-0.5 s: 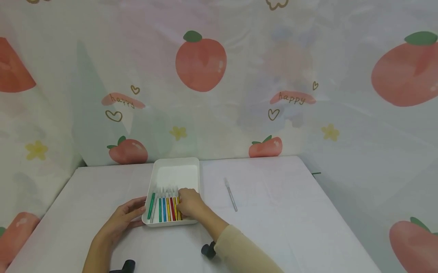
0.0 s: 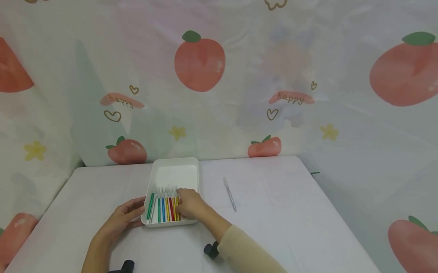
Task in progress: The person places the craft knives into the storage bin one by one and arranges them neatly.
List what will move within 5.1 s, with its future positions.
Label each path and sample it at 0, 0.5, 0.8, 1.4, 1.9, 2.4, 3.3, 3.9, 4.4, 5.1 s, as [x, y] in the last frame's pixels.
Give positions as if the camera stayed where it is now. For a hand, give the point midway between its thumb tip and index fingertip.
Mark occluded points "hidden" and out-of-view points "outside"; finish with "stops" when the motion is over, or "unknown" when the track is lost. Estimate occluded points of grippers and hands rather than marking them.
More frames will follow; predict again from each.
silver craft knife: [230, 195] [230, 195] [230, 195] [230, 195] [230, 195] [233, 194] [231, 195] [213, 194] [199, 192] [185, 197]
right hand: [185, 199] [192, 191] [205, 187] [228, 185] [235, 186] [238, 187] [235, 188] [217, 185] [205, 186] [192, 190]

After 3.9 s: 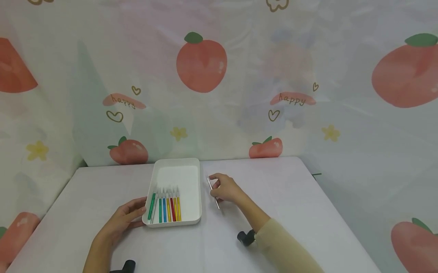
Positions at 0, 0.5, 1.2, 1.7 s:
silver craft knife: [214, 195] [200, 192] [187, 197] [186, 201]
right hand: [218, 185] [206, 186] [193, 190] [192, 195]

